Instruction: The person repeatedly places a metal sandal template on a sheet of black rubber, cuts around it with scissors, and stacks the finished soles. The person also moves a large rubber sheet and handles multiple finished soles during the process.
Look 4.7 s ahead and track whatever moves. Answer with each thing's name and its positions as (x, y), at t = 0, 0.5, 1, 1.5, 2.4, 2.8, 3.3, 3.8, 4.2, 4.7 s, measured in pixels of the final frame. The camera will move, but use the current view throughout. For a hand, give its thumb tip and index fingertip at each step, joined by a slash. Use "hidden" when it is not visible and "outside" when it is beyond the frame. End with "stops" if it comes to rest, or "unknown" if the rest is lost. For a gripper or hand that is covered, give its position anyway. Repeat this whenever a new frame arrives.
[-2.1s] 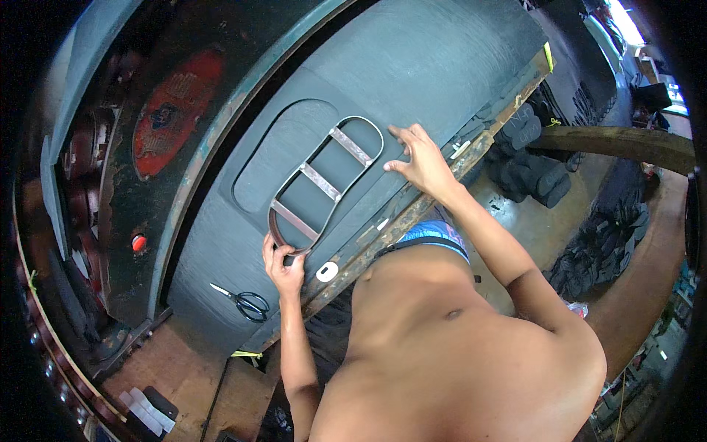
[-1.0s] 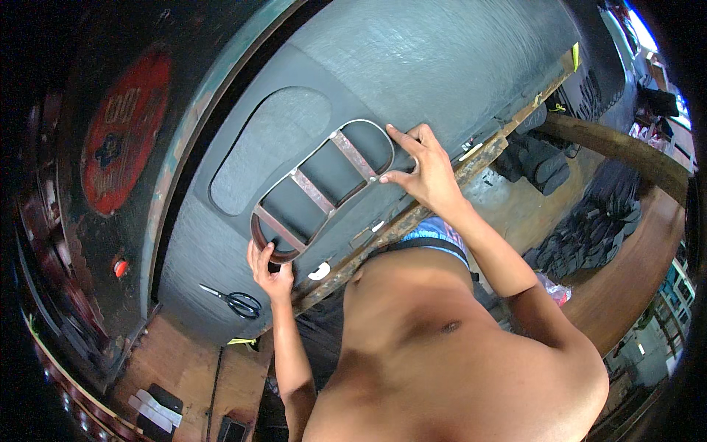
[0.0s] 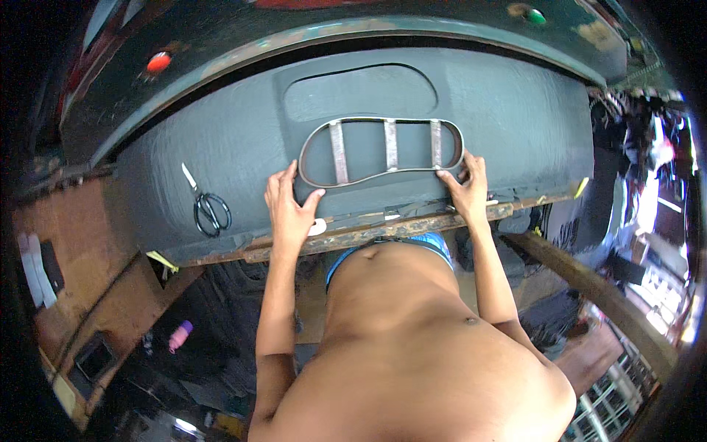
metal sandal-shaped cutting die: (382, 149) (376, 158) (368, 158) (372, 155) (302, 156) (357, 108) (367, 135) stops
dark rubber sheet with sole cutouts: (373, 124) (373, 124) (373, 124) (373, 124) (332, 138) (389, 114) (401, 134) stops
left hand: (317, 194)/(295, 166) (300, 197)/(288, 172) (294, 196)/(280, 178) (296, 195)/(283, 170) (300, 197)/(293, 184) (319, 136)/(320, 125) (146, 94)/(147, 83) (137, 123)/(112, 123) (168, 132)/(102, 158) (137, 148)/(101, 155)
right hand: (440, 175)/(460, 147) (434, 184)/(454, 152) (424, 187)/(453, 153) (421, 189)/(451, 152) (386, 190)/(378, 167) (406, 175)/(411, 152) (496, 14)/(526, 3) (494, 46)/(518, 28) (517, 71)/(542, 49) (518, 71)/(542, 50)

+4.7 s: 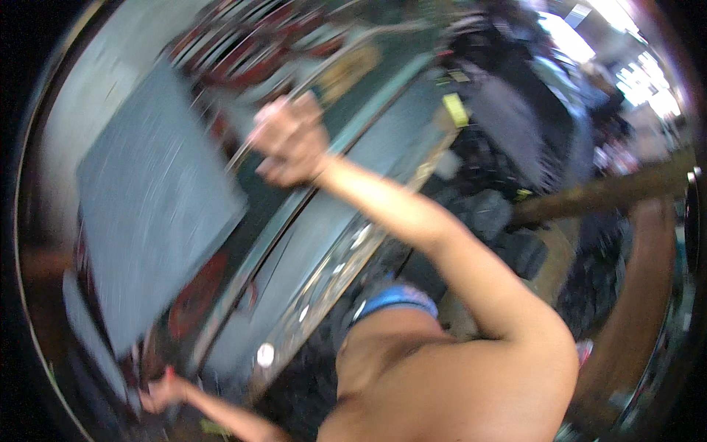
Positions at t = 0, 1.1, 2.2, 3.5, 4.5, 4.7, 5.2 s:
left hand: (149, 378)/(135, 390) (145, 393)/(138, 394) (137, 372)/(132, 370) (129, 362)/(117, 359) (132, 351)/(121, 354) (134, 352)/(121, 356) (262, 342)/(255, 341)
right hand: (261, 169)/(249, 139) (276, 169)/(270, 113) (317, 294)/(308, 275) (307, 70)/(312, 49) (281, 78)/(303, 51) (277, 79)/(297, 47) (335, 273)/(320, 258)

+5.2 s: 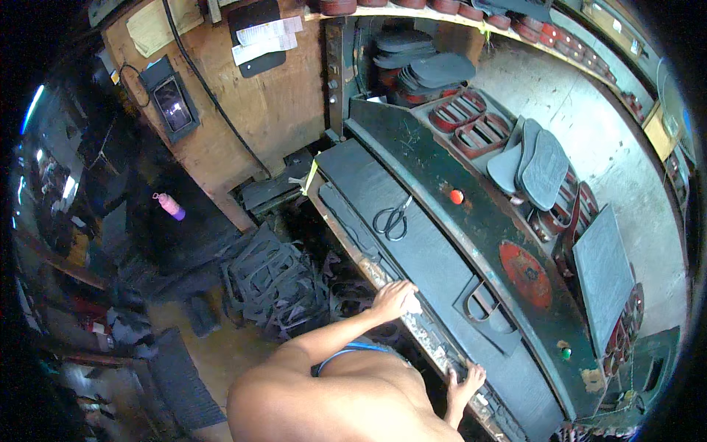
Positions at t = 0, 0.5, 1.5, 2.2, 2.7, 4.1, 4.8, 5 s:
metal sandal-shaped cutting die: (482, 303) (482, 303) (482, 303) (487, 282) (486, 279) (487, 281) (487, 287) (481, 306)
dark rubber sheet with sole cutouts: (488, 317) (488, 317) (488, 317) (493, 294) (495, 293) (494, 296) (490, 305) (483, 323)
left hand: (410, 296)/(413, 289) (408, 303)/(410, 299) (404, 305)/(402, 299) (451, 303)/(449, 296) (455, 308)/(452, 298) (457, 306)/(455, 300) (439, 310)/(439, 303) (428, 325)/(429, 319)
right hand: (455, 373)/(471, 363) (432, 367)/(450, 360) (432, 365)/(450, 359) (450, 327)/(475, 300) (456, 321)/(475, 307) (455, 323)/(476, 308) (440, 321)/(460, 307) (429, 337)/(450, 325)

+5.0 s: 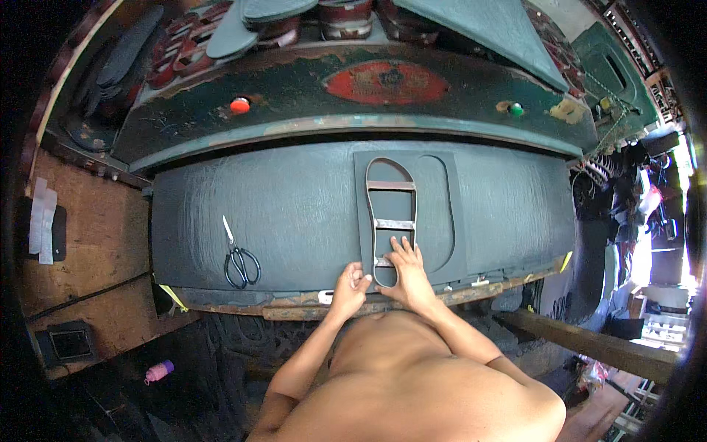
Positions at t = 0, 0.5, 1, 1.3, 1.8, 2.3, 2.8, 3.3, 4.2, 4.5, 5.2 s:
metal sandal-shaped cutting die: (392, 221) (399, 214) (398, 214) (401, 206) (397, 202) (393, 199) (400, 199) (394, 197) (393, 188) stops
dark rubber sheet with sole cutouts: (415, 219) (414, 215) (413, 214) (413, 209) (410, 208) (412, 205) (412, 205) (412, 205) (411, 202) (410, 204) (412, 209)
left hand: (370, 274)/(366, 264) (380, 268)/(379, 255) (382, 272)/(378, 252) (382, 265)/(379, 243) (386, 269)/(379, 255) (349, 251)/(346, 239) (388, 193)/(365, 189) (382, 185)/(364, 179) (388, 234)/(376, 210) (393, 245)/(385, 231) (390, 244)/(379, 232)
right hand: (381, 287)/(386, 257) (394, 285)/(400, 244) (393, 282)/(402, 242) (397, 272)/(408, 224) (383, 263)/(398, 220) (377, 264)/(384, 230) (392, 267)/(394, 237) (396, 267)/(395, 235) (402, 242)/(410, 201) (409, 244)/(411, 213) (406, 243)/(416, 204)

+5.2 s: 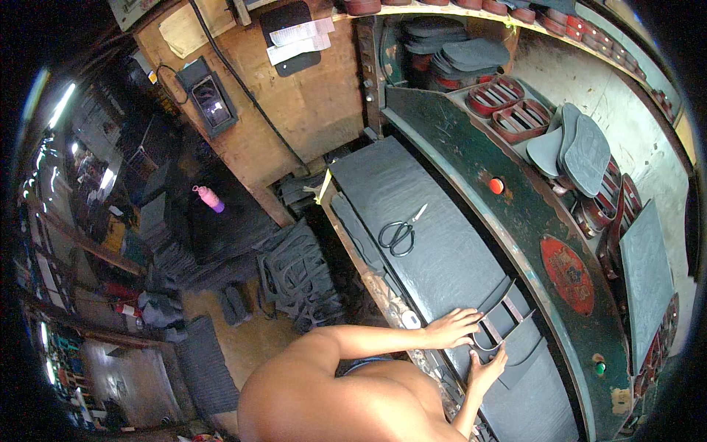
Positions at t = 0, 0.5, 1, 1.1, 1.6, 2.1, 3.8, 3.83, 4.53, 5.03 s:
left hand: (469, 344)/(474, 330) (468, 344)/(476, 330) (513, 253)/(519, 231) (520, 219)/(523, 190) (512, 205)/(511, 175) (472, 207)/(448, 168) (391, 291)/(398, 278) (391, 291)/(399, 278) (400, 299)/(404, 290) (405, 300)/(407, 291)
right hand: (472, 356)/(506, 342) (477, 358)/(502, 345) (608, 371)/(623, 379) (614, 367)/(628, 378) (606, 394)/(618, 406) (579, 435)/outside (422, 373)/(449, 369) (425, 373)/(450, 368) (432, 379)/(457, 372) (441, 379)/(458, 373)

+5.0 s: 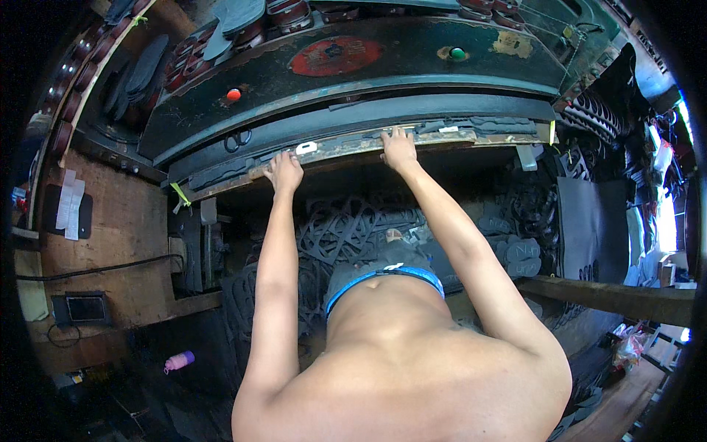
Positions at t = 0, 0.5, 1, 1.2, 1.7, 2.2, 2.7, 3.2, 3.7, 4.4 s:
metal sandal-shaped cutting die: (344, 77) (344, 77) (341, 76) (340, 69) (340, 81) (382, 86) (380, 102) (416, 69) (471, 106) (463, 96)
dark rubber sheet with sole cutouts: (359, 104) (359, 104) (373, 93) (373, 92) (378, 95) (357, 133) (353, 120) stops
cut dark rubber sole: hidden hidden hidden hidden hidden (373, 85) (344, 89) (276, 90) (322, 115) (267, 21)
left hand: (294, 159)/(289, 156) (301, 162)/(296, 167) (330, 116)/(325, 119) (330, 108)/(329, 112) (356, 124)/(346, 126) (308, 153)/(304, 150) (359, 100)/(347, 75) (231, 112)/(229, 100) (310, 149)/(299, 151) (233, 72)/(227, 64)
right hand: (384, 154)/(384, 137) (362, 139)/(358, 114) (350, 124)/(350, 99) (352, 111)/(352, 90) (356, 133)/(359, 108) (420, 66)/(405, 74) (383, 104)/(380, 102) (426, 93)/(438, 93) (454, 131)/(464, 123) (401, 123)/(414, 114)

